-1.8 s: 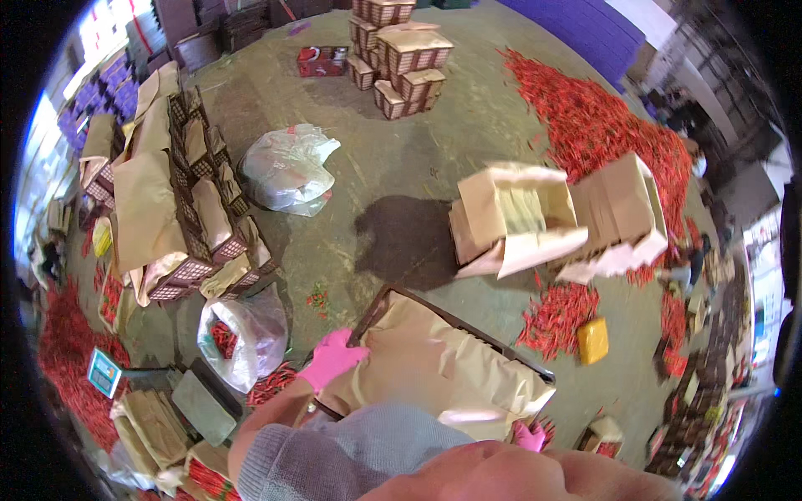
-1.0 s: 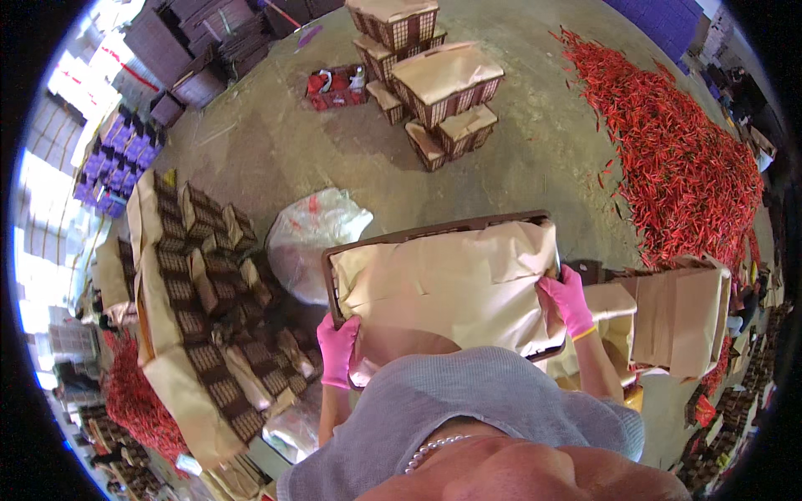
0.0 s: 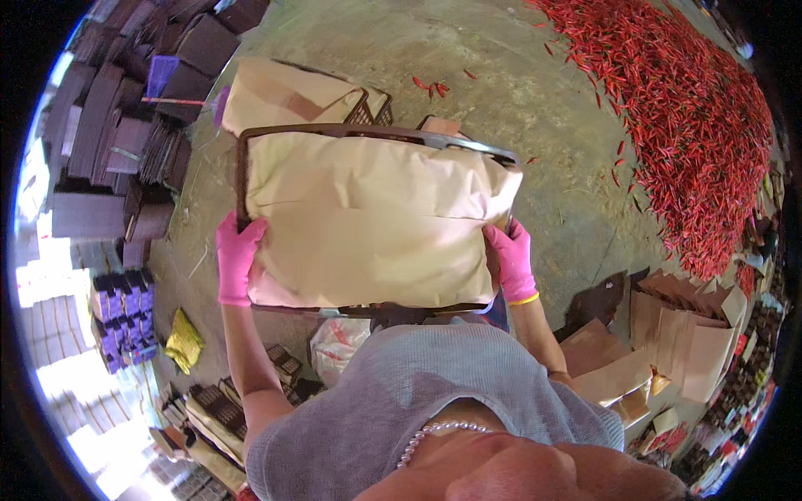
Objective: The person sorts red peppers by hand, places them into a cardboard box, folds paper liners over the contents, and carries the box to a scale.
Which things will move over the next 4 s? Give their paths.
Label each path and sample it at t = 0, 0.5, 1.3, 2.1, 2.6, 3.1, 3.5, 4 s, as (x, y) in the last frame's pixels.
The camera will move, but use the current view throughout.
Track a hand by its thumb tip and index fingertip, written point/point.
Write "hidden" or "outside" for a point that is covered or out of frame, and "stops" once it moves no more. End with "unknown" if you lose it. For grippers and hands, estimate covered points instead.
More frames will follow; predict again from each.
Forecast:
brown plastic crate covered with paper: (373, 223) (434, 208) (425, 200) (417, 190) (436, 181) (421, 152) stops
left hand: (264, 221)/(260, 223) (370, 145)/(356, 146) (415, 184)/(424, 151) (403, 186)/(409, 154) (417, 174)/(423, 147) (402, 161)/(401, 130) (481, 259)/(489, 223) (554, 333)/(555, 318)
right hand: (487, 224)/(491, 216) (508, 255)/(514, 254) (495, 234)/(500, 233) (489, 225)/(492, 227) (404, 380)/(401, 381) (379, 372)/(376, 370) (393, 420)/(391, 419) (420, 442)/(419, 440)

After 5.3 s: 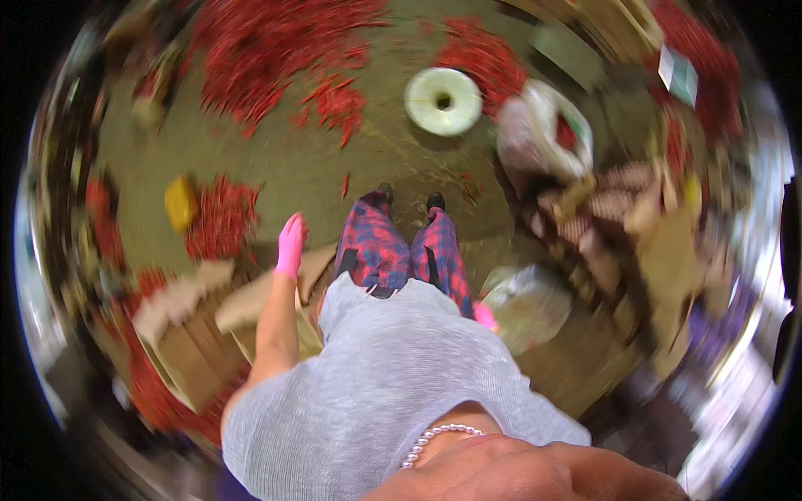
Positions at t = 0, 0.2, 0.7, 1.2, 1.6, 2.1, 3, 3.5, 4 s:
open brown paper box liner: (257, 319) (257, 319) (257, 319) (253, 322) (251, 321) (252, 318) (257, 338) (231, 355) (177, 277)
left hand: (300, 219)/(303, 215) (314, 273)/(314, 269) (345, 361)/(347, 357) (302, 340)/(305, 338) (288, 360)/(288, 368) (244, 329)/(246, 331) (255, 364)/(255, 363) (215, 397)/(214, 410) (226, 335)/(218, 356)
right hand: (478, 309)/(475, 310) (501, 270)/(499, 271) (382, 228)/(380, 226) (298, 283)/(304, 275) (294, 274)/(299, 266) (299, 267)/(306, 259) (294, 297)/(299, 286) (274, 299)/(283, 288) (275, 222)/(276, 217)

